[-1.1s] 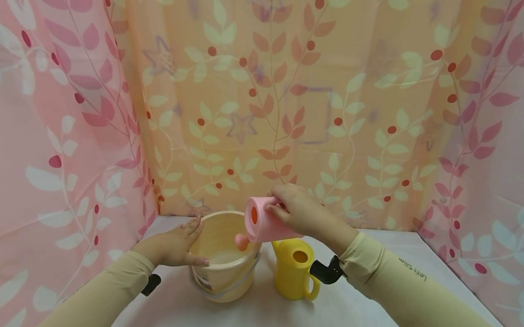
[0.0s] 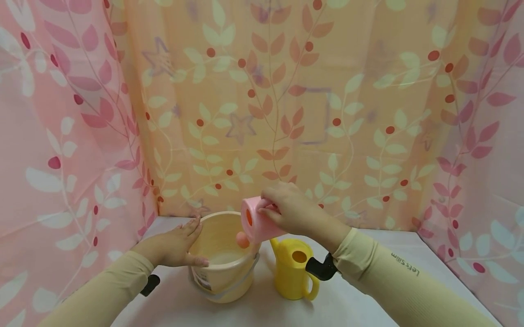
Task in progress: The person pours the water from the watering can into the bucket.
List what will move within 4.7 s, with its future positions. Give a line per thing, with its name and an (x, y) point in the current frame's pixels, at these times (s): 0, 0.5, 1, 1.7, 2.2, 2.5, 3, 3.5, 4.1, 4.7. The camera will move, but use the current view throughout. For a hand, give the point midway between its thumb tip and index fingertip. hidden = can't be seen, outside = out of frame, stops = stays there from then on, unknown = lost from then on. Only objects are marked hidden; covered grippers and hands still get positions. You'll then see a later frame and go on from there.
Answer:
pink watering can: (263, 222) (260, 220) (257, 221) (256, 220) (258, 220) (257, 219) (256, 220) (256, 220) (272, 213) (287, 217)
right hand: (261, 212) (259, 211) (258, 214) (259, 215) (261, 214) (261, 213) (259, 216) (260, 214) (270, 202) (290, 198)

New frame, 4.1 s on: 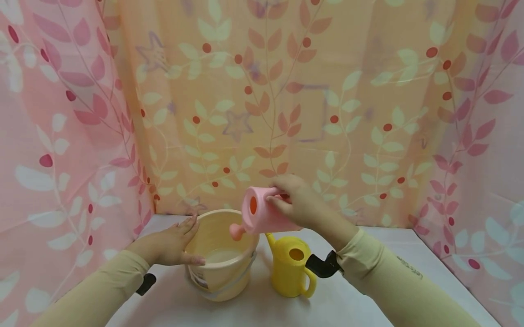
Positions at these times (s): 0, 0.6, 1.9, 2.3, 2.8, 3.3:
pink watering can: (269, 212) (284, 215) (345, 229) (367, 246) (367, 265) (365, 274)
right hand: (266, 200) (287, 196) (373, 218) (397, 240) (394, 260) (393, 270)

